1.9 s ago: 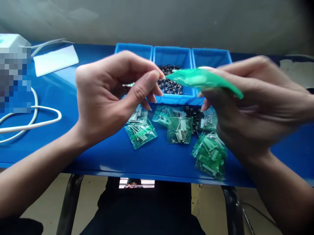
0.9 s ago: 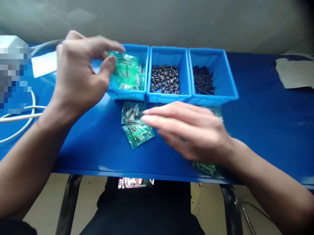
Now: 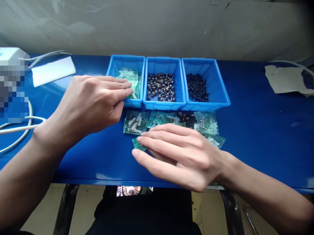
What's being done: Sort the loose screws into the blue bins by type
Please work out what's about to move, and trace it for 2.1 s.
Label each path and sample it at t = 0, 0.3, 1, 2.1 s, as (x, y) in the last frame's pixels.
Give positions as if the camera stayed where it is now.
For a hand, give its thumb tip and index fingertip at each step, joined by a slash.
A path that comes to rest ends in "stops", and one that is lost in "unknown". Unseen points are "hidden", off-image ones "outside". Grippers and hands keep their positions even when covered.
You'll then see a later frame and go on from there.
green bag of screws and wall plugs: (140, 144) (163, 114) (171, 105) (165, 99)
left hand: (120, 97)/(135, 92) (122, 100)/(135, 95) (156, 112)/(167, 103) (160, 102)/(163, 60)
right hand: (147, 156)/(137, 152) (174, 123)/(166, 116) (179, 114)/(173, 96) (182, 111)/(175, 93)

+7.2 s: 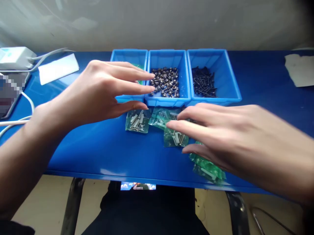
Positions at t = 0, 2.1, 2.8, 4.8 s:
green bag of screws and wall plugs: (176, 134) (130, 43) (131, 76) (131, 76)
green bag of screws and wall plugs: (160, 118) (160, 118) (161, 119) (170, 95)
left hand: (146, 109)/(153, 94) (131, 64)/(140, 13) (134, 90)/(138, 84) (156, 95)/(164, 88)
right hand: (190, 137)/(172, 128) (184, 105)/(169, 99) (169, 127)/(149, 123) (182, 98)/(190, 62)

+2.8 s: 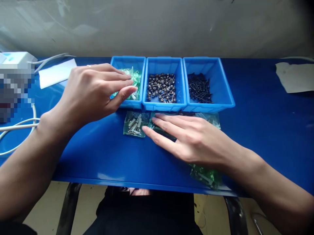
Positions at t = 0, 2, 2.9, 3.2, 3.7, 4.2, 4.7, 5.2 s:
green bag of screws and wall plugs: (158, 123) (165, 102) (128, 79) (130, 81) (130, 81) hidden hidden hidden
green bag of screws and wall plugs: (136, 124) (136, 124) (136, 124) (137, 123) (153, 108) (158, 89) (173, 95) (119, 51)
left hand: (132, 94)/(135, 89) (152, 101)/(160, 94) (121, 72)/(128, 66) (126, 83)/(135, 72) (135, 95)/(143, 54) (148, 93)/(155, 70) (146, 105)/(178, 68) (122, 57)/(105, 25)
right hand: (166, 131)/(146, 127) (176, 104)/(184, 71) (141, 160)/(121, 145) (145, 148)/(131, 140) (168, 120)/(152, 105) unknown

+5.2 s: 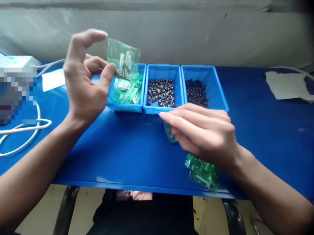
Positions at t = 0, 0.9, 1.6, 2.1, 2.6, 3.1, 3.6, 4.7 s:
green bag of screws and wall plugs: (123, 59) (131, 85) hidden hidden hidden hidden hidden hidden
green bag of screws and wall plugs: (170, 133) (171, 129) (174, 96) (172, 94) (164, 105) (147, 83) (132, 87) hidden
green bag of screws and wall plugs: (200, 166) (200, 166) (200, 166) (200, 166) (200, 166) (200, 166) (200, 161) (162, 101)
left hand: (126, 65)/(111, 36) (135, 91)/(138, 79) (151, 114)/(173, 98) (144, 106)/(188, 89) (157, 102)/(165, 79) (141, 84)/(137, 93) (135, 92)/(141, 79) (153, 111)/(159, 82)
right hand: (170, 123)/(162, 120) (170, 139)/(156, 131) (192, 111)/(178, 85) (190, 97)/(180, 90) (181, 116)/(165, 97) (194, 102)/(183, 91) (195, 155)/(183, 146) (181, 121)/(184, 73)

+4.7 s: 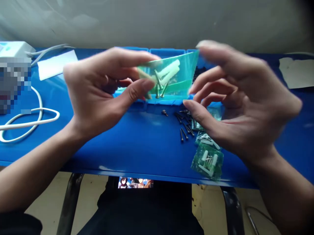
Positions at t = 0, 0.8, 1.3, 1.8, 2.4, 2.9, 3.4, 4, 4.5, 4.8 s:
green bag of screws and wall plugs: (168, 76) (176, 95) (124, 69) (130, 68) (130, 68) (130, 68) hidden hidden hidden hidden
green bag of screws and wall plugs: (207, 162) (207, 162) (207, 162) (199, 163) (186, 109) (175, 69) (185, 84) (127, 69) (133, 67) (133, 67)
left hand: (157, 95)/(165, 56) (149, 105)/(167, 84) (117, 70)/(112, 48) (133, 93)/(132, 74) (129, 82)/(130, 34) (159, 92)/(161, 92) (156, 100)/(191, 54) (128, 53)/(117, 33) (142, 85)/(143, 75) (145, 89)/(146, 70)
right hand: (187, 107)/(195, 44) (191, 92)/(185, 72) (211, 155)/(192, 154) (195, 153)/(192, 152) (196, 99)/(192, 89) (186, 105)/(182, 64) (194, 95)/(191, 82) (209, 118)/(197, 105) (212, 128)/(193, 115) (205, 126)/(188, 111)

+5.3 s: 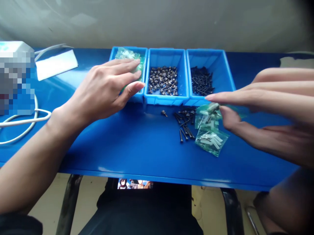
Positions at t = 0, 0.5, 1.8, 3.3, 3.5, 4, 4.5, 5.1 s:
green bag of screws and wall plugs: hidden hidden (185, 91) (130, 65) (130, 65) (130, 65) hidden hidden
green bag of screws and wall plugs: (211, 140) (211, 140) (211, 140) (219, 109) (192, 102) (156, 62) (180, 68) (126, 62)
left hand: (145, 89)/(143, 75) (149, 96)/(145, 70) (155, 99)/(196, 58) (133, 75)/(134, 68) (133, 78)/(144, 21) (143, 79)/(154, 71) (138, 81)/(160, 12) (121, 65)/(123, 38)

